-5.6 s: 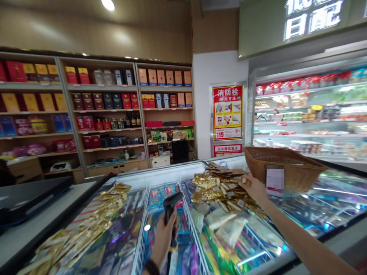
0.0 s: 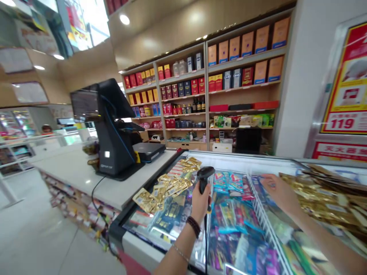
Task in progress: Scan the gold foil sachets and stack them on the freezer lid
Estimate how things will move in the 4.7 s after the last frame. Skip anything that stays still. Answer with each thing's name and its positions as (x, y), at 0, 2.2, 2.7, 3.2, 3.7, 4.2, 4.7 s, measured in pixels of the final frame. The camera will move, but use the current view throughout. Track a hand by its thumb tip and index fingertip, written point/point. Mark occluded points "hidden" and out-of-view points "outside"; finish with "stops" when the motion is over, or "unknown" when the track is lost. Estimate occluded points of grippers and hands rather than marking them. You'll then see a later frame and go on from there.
black handheld barcode scanner: (204, 179) (238, 189) (240, 192) (242, 191) (257, 190) (246, 188) (203, 176)
gold foil sachet: hidden (264, 185) (265, 184) (266, 182) (338, 188) hidden hidden
left hand: (213, 180)/(207, 188) (249, 192)/(240, 199) (252, 197)/(243, 203) (253, 197)/(242, 204) (274, 198)/(261, 206) (262, 195)/(251, 203) (214, 178)/(207, 186)
right hand: (262, 180)/(259, 178) (271, 185)/(269, 188) (273, 184)/(273, 188) (276, 184)/(270, 186) (363, 186)/(356, 187) outside (244, 183)/(247, 181)

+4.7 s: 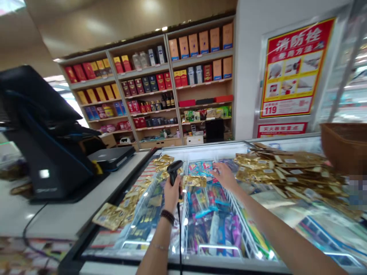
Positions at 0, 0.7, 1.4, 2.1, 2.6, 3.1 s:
black handheld barcode scanner: (173, 172) (188, 178) (192, 178) (197, 176) (230, 172) (208, 173)
gold foil sachet: (195, 181) (210, 168) (211, 167) (226, 167) (303, 155) hidden
left hand: (183, 172)/(178, 181) (196, 178)/(192, 185) (200, 180)/(195, 187) (207, 178)/(201, 186) (243, 174)/(234, 183) (217, 173)/(213, 183)
right hand: (211, 169)/(213, 167) (213, 169)/(216, 166) (214, 167)/(218, 163) (229, 168)/(229, 160) (306, 150)/(307, 149) (286, 158)/(285, 158)

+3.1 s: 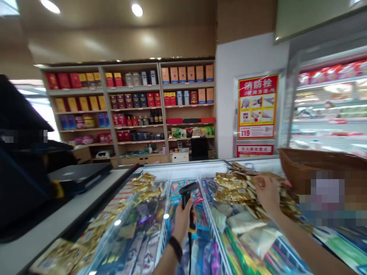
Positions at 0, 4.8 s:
black handheld barcode scanner: (186, 196) (149, 199)
left hand: (195, 195)/(191, 206) (157, 196)/(154, 206)
right hand: (255, 180)/(254, 179) (211, 176)/(211, 171)

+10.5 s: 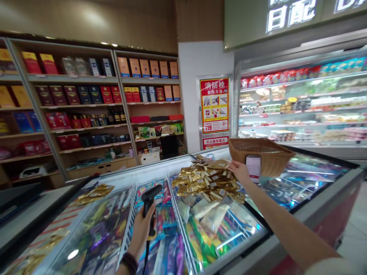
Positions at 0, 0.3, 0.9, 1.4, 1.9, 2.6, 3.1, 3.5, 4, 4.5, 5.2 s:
black handheld barcode scanner: (149, 201) (137, 202) (38, 242) (47, 238) (62, 230) (78, 227) (123, 208) (140, 206) (133, 209) (135, 209) (133, 203)
gold foil sachet: hidden hidden (97, 195) (96, 195) (117, 204) (141, 210) (154, 195) (163, 184) (164, 184) (164, 184) (194, 166)
gold foil sachet: hidden hidden hidden hidden (102, 227) (144, 224) (145, 215) stops
gold foil sachet: hidden hidden hidden hidden (97, 223) (119, 205) stops
left hand: (158, 201)/(153, 213) (146, 201)/(143, 212) (55, 229)/(56, 247) (58, 230)/(63, 244) (76, 222)/(74, 236) (92, 220)/(87, 235) (133, 205)/(128, 218) (147, 206)/(144, 217) (140, 209)/(138, 221) (141, 209)/(139, 221) (143, 204)/(139, 214)

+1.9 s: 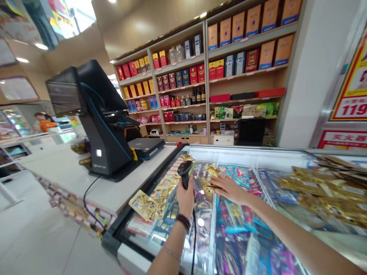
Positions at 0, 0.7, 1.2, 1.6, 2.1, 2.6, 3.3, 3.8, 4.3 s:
black handheld barcode scanner: (185, 174) (194, 178) (229, 182) (250, 189) (244, 190) (246, 190) (243, 182) (229, 178) (206, 178)
gold foil sachet: (213, 173) (235, 190) (254, 183) (272, 175) (273, 176) (275, 176) (353, 172) hidden hidden
gold foil sachet: (207, 187) (248, 209) (258, 203) stops
gold foil sachet: (201, 181) (218, 175) stops
left hand: (193, 174)/(189, 182) (204, 178)/(198, 187) (243, 185)/(232, 193) (266, 196)/(252, 203) (261, 197)/(247, 204) (261, 198)/(248, 205) (262, 191)/(247, 198) (246, 184)/(230, 189) (218, 178)/(209, 187)
right hand: (214, 188)/(208, 181) (244, 191)/(241, 186) unknown

